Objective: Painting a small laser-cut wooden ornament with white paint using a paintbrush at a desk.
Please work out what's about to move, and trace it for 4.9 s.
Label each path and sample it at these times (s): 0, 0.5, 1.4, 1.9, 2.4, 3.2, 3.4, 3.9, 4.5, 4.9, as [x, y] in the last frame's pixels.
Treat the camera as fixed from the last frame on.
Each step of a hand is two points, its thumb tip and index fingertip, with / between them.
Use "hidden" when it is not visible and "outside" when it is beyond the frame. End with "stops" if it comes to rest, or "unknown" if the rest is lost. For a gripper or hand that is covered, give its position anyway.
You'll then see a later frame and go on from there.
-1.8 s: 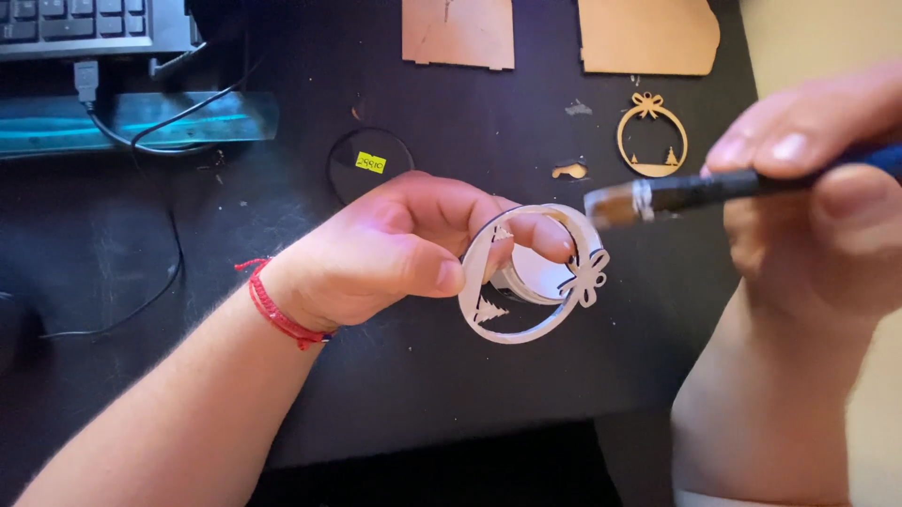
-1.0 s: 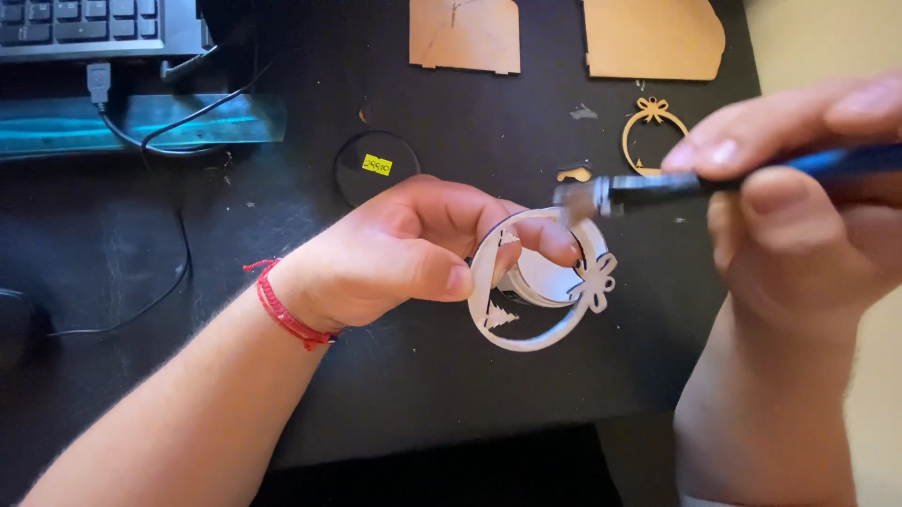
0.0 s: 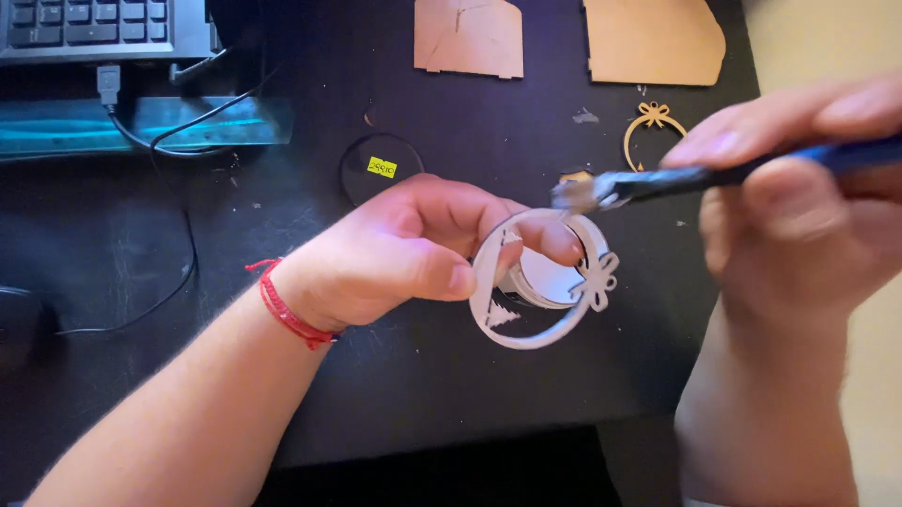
white painted wooden ring ornament: [533, 279] [524, 260] [514, 246] [516, 242] [514, 237] stops
blue-handled paintbrush: [761, 169] [776, 188] [771, 203] [768, 229] [767, 203] [766, 198] [765, 183] [764, 173] [788, 205] [786, 201]
left hand: [477, 276]/[557, 264] [468, 263]/[506, 266] [448, 249]/[484, 259] [454, 242]/[486, 253] [453, 243]/[483, 247] [459, 252]/[480, 257] [461, 254]/[481, 257] [458, 255]/[478, 261] [445, 253]/[474, 253] [441, 250]/[471, 252]
right hand: [777, 171]/[828, 118] [805, 186]/[857, 136] [847, 214]/[845, 181] [819, 230]/[866, 193] [792, 199]/[849, 164] [779, 195]/[828, 155] [754, 185]/[811, 147] [753, 177]/[809, 141] [813, 190]/[862, 145] [809, 194]/[849, 145]

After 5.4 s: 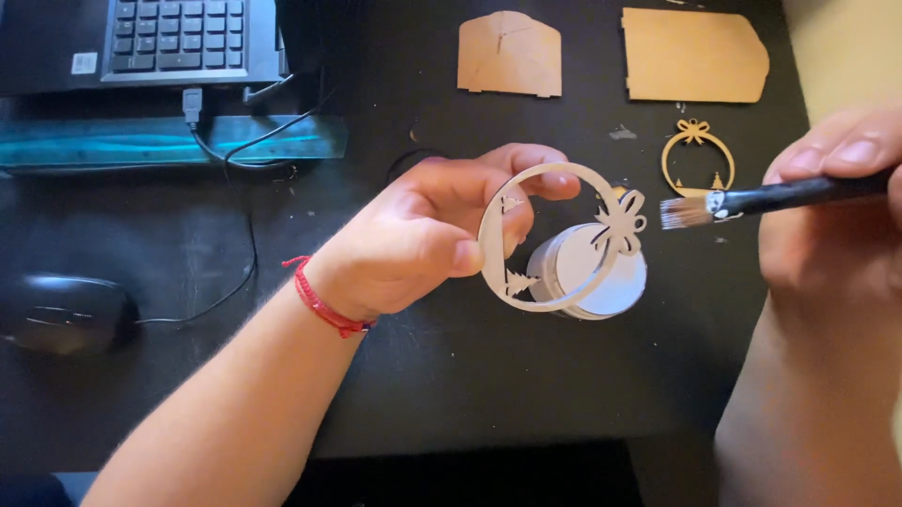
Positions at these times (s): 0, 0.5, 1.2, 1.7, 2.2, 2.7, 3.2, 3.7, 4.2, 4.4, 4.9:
white painted wooden ring ornament: [551, 237] [561, 232] [552, 224] [517, 159] [567, 35] [548, 37] [518, 53] [531, 52] stops
bare wooden ring ornament: [698, 161] [698, 161] [698, 161] [698, 161] [698, 161] [698, 161] [698, 161] [698, 161] [698, 161] [698, 161] [744, 158]
blue-handled paintbrush: [810, 193] [801, 209] [828, 144] [889, 142] outside outside outside outside outside outside outside
left hand: [482, 251]/[506, 254] [511, 258]/[521, 259] [496, 248]/[515, 241] [476, 194]/[497, 173] [530, 41]/[550, 50] [518, 30]/[512, 57] [485, 36]/[446, 54] outside [574, 130]/[510, 158] [695, 157]/[639, 140] [724, 151]/[753, 108]
right hand: outside/[862, 170] outside outside/[883, 132] outside outside outside outside outside outside outside outside

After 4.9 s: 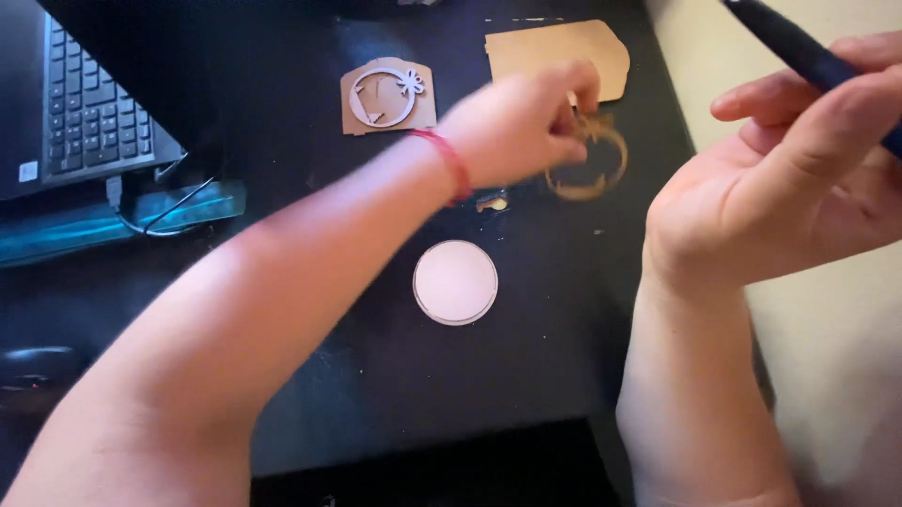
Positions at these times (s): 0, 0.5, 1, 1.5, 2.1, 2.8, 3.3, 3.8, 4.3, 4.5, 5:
bare wooden ring ornament: [586, 158] [414, 236] [389, 245] [356, 295] [364, 286] [315, 257] [327, 267] [331, 281] stops
blue-handled paintbrush: [820, 68] [534, 261] [519, 270] [471, 299] [592, 358] [591, 281] [592, 326] [563, 345] [563, 352] [563, 349] [579, 352]
left hand: [569, 154]/[580, 113] [411, 216]/[390, 175] [402, 338]/[340, 203] [376, 371]/[275, 253] [385, 352]/[354, 223] [335, 324]/[315, 188] [335, 345]/[337, 187] [345, 356]/[329, 202] [342, 363]/[323, 204] stops
right hand: [884, 85]/[807, 82] [464, 243]/[477, 212] [434, 216]/[448, 241] [396, 255]/[409, 269] [510, 345]/[528, 303] [480, 288]/[494, 276] [546, 326]/[596, 297] [510, 339]/[545, 315] [525, 345]/[564, 327] [511, 333]/[544, 321] [537, 339]/[567, 328]

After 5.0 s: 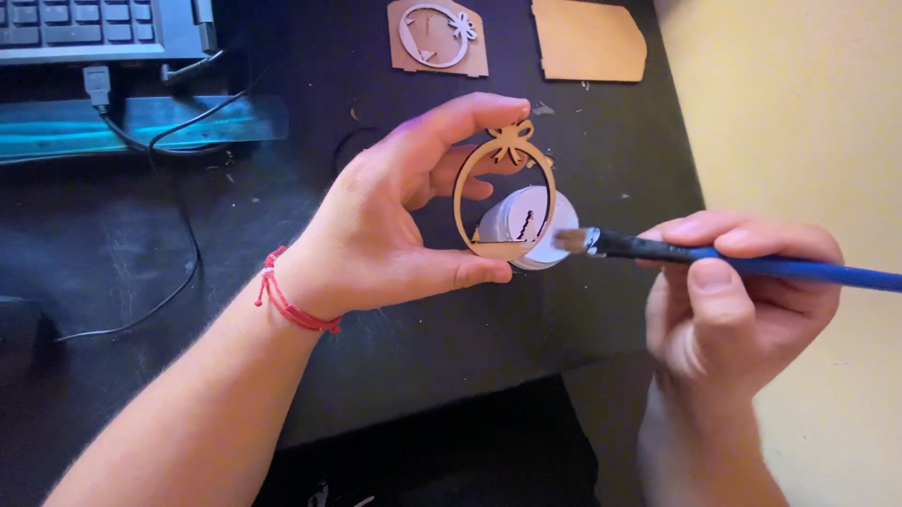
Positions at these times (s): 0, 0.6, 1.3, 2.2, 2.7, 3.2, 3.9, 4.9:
bare wooden ring ornament: [505, 197] [508, 199] [492, 175] [494, 190] [495, 190] [495, 193] [493, 191] [500, 200]
blue-handled paintbrush: [747, 263] [759, 230] [766, 218] [768, 222] [755, 240] [758, 233] [762, 219] [743, 246]
left hand: [507, 279]/[505, 113] [513, 285]/[512, 117] [499, 255]/[478, 85] [491, 269]/[506, 113] [485, 273]/[502, 107] [482, 272]/[504, 115] [481, 279]/[496, 110] [501, 290]/[511, 135]
right hand: [698, 256]/[726, 246] [705, 225]/[729, 214] [671, 214]/[683, 205] [685, 210]/[698, 205] [697, 239]/[719, 217] [694, 228]/[709, 210] [703, 211]/[723, 195] [650, 224]/[679, 223]

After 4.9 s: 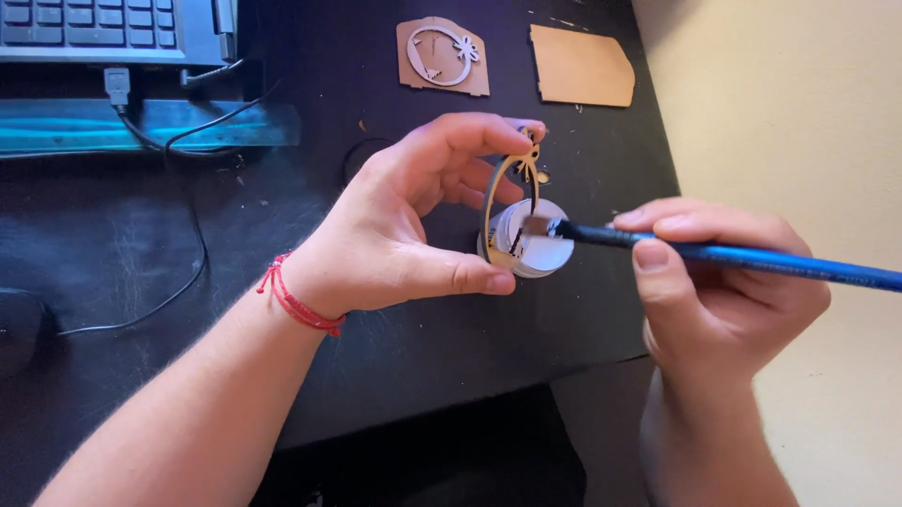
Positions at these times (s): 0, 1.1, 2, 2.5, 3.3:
bare wooden ring ornament: [510, 207] [512, 214] [512, 224] stops
right hand: [643, 233]/[668, 233] [636, 249]/[665, 236] [669, 259]/[706, 241] [673, 247]/[710, 230] [689, 238]/[725, 224]

